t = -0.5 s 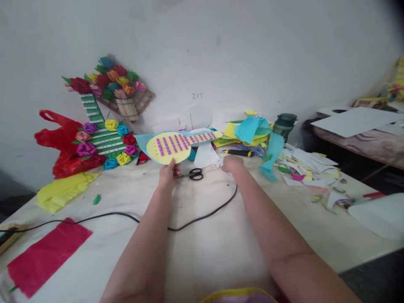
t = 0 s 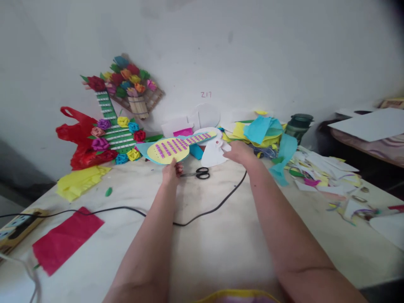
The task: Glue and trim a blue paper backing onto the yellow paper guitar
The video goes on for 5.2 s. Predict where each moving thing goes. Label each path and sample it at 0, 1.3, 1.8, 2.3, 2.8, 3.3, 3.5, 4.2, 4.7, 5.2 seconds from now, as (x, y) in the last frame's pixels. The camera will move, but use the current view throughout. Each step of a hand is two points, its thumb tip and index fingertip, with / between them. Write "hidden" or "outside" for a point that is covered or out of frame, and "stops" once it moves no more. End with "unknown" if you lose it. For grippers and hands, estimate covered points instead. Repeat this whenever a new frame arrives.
white hot glue gun: (220, 146) (198, 150) stops
left hand: (175, 158)/(180, 162) (175, 168)/(176, 160) (172, 164)/(174, 158) (169, 165)/(172, 158) stops
right hand: (226, 156)/(227, 152) (194, 160)/(193, 157) (195, 159)/(197, 163) (193, 160)/(197, 165) (194, 159)/(197, 164) (193, 158)/(197, 163) (192, 158)/(196, 164) (193, 159)/(198, 164) (195, 158)/(200, 161) (195, 157)/(199, 161)

